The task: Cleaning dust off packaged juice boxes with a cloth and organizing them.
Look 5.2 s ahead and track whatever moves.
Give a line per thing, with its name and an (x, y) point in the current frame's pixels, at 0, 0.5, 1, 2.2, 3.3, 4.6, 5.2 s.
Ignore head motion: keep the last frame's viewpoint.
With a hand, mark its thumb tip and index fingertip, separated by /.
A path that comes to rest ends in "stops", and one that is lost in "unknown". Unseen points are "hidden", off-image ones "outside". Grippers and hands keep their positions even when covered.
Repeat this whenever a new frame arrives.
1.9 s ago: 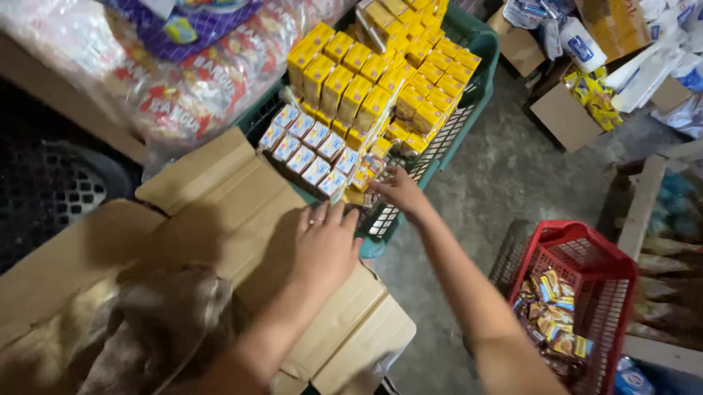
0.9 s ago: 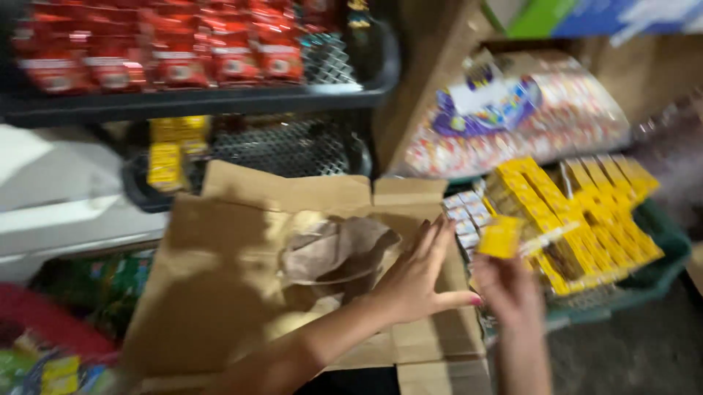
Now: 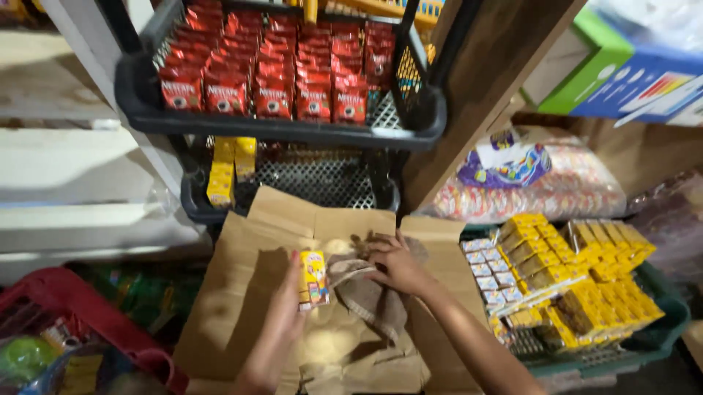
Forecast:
yellow juice box: (314, 279) (344, 291) (319, 303) (323, 292) (326, 291) (320, 283) (318, 287)
gray-brown cloth: (368, 291) (352, 272) (344, 271) (346, 275) (356, 273) (339, 289) (341, 271)
left hand: (295, 259)/(317, 265) (331, 264)/(343, 274) (317, 263)/(332, 263) (312, 266)/(319, 253) (301, 252)/(328, 253) (297, 254)/(324, 246) (335, 310)/(316, 266)
right hand: (368, 277)/(372, 266) (344, 266)/(359, 242) (314, 292)/(326, 286) (317, 297)/(322, 288) (316, 313)/(325, 299) (315, 271)/(320, 266) (332, 273)/(333, 267)

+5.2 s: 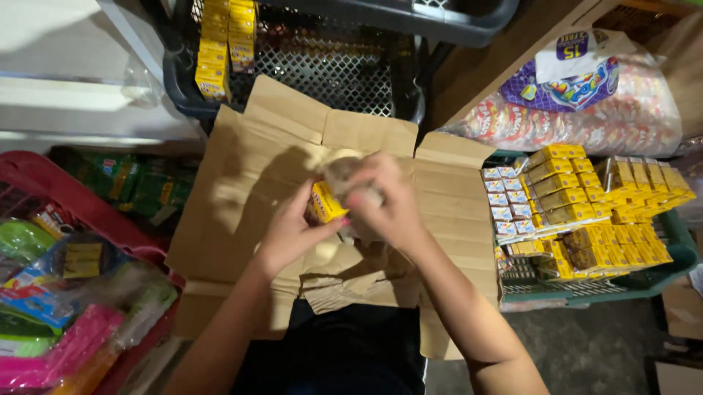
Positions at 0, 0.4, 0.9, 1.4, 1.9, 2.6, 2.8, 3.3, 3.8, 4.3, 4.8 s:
yellow juice box: (327, 204) (332, 218) (304, 217) (291, 204) (313, 208) (311, 214) (323, 222) (312, 208) (328, 227) (318, 217) (313, 217)
gray-brown cloth: (354, 189) (356, 202) (364, 212) (370, 207) (352, 211) (353, 201) (355, 208) (353, 201) (350, 221) (361, 214) (356, 211)
left hand: (345, 230)/(326, 180) (346, 247)/(334, 199) (257, 182)/(313, 175) (251, 178)/(287, 155) (300, 177)/(307, 161) (281, 179)/(326, 165) (288, 181)/(328, 167) (295, 178)/(322, 163) (287, 188)/(334, 180) (333, 217)/(320, 178) (332, 232)/(309, 200)
right hand: (347, 193)/(348, 186) (341, 195)/(347, 189) (371, 177)/(373, 175) (406, 155)/(402, 161) (310, 211)/(318, 204) (303, 232)/(313, 228) (320, 198)/(332, 197) (307, 253)/(312, 245) (339, 188)/(348, 184) (367, 184)/(372, 182) (359, 203)/(365, 191)

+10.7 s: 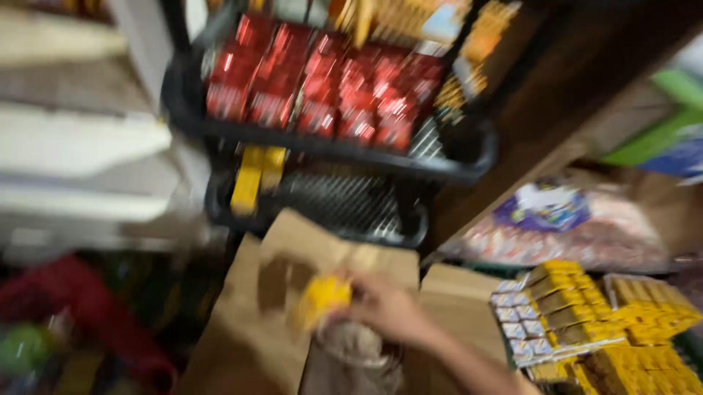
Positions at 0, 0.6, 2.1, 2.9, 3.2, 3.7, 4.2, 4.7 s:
yellow juice box: (322, 301) (280, 190) hidden hidden hidden hidden (273, 196) (273, 196)
yellow juice box: hidden hidden hidden (509, 387) (509, 378) (557, 389) (426, 318) (302, 330)
left hand: (243, 389)/(277, 359) (270, 192)/(270, 180) (305, 214)/(302, 182) outside/(555, 388) outside outside/(566, 345) (402, 317)/(408, 302) (313, 337)/(310, 322)
right hand: (335, 311)/(324, 281) (277, 190)/(288, 175) (360, 255)/(356, 241) (513, 390)/(518, 383) (501, 392)/(510, 379) outside (449, 335)/(440, 309) (380, 370)/(386, 332)

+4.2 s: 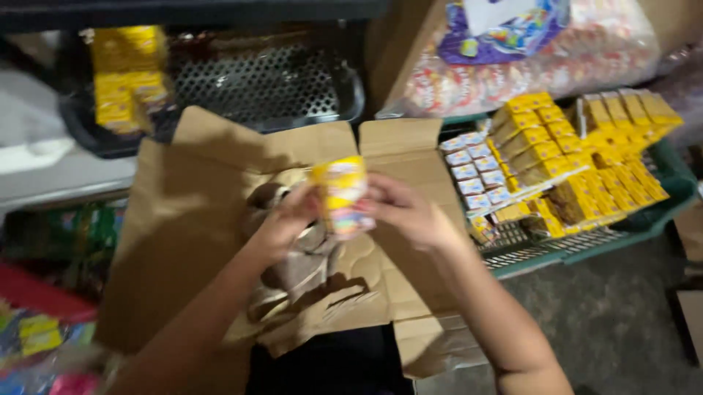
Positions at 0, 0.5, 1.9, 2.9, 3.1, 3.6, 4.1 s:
yellow juice box: (342, 197) (220, 240) (218, 265) (289, 182) (306, 208) (276, 212) (276, 211)
gray-brown cloth: (299, 250) (285, 241) (309, 211) (322, 247) (324, 250) (334, 206) (318, 234)
left hand: (315, 203)/(325, 184) (230, 244)/(229, 229) (229, 272)/(230, 263) (294, 185)/(292, 156) (294, 209)/(311, 188) (260, 199)/(295, 190) (285, 194)/(290, 171)
right hand: (362, 212)/(353, 185) (306, 259)/(307, 221) (349, 210)/(340, 190) (331, 214)/(331, 191) (332, 199)/(340, 178) (360, 162)/(369, 139) (312, 184)/(327, 166)

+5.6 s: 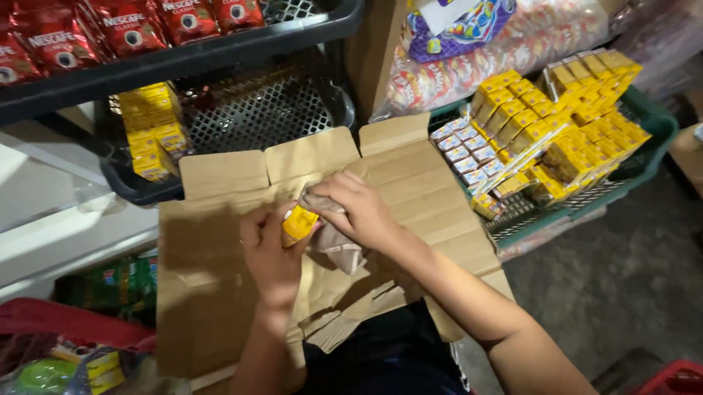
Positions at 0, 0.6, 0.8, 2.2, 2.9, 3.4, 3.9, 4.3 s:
yellow juice box: (300, 224) (301, 232) (281, 229) (305, 231) (295, 226) (300, 233) (303, 235) (307, 236)
gray-brown cloth: (334, 228) (336, 233) (347, 233) (332, 224) (339, 239) (363, 225) (349, 229) (337, 233)
left hand: (319, 226)/(293, 205) (323, 233)/(298, 210) (288, 224)/(273, 213) (289, 216)/(287, 190) (284, 227)/(269, 198) (274, 223)/(283, 205) (285, 227)/(287, 209) (291, 226)/(295, 209)
right hand: (316, 214)/(311, 195) (316, 227)/(309, 213) (328, 211)/(327, 193) (319, 223)/(309, 208) (316, 272)/(301, 259) (317, 271)/(305, 261) (326, 260)/(309, 239) (314, 225)/(308, 208)

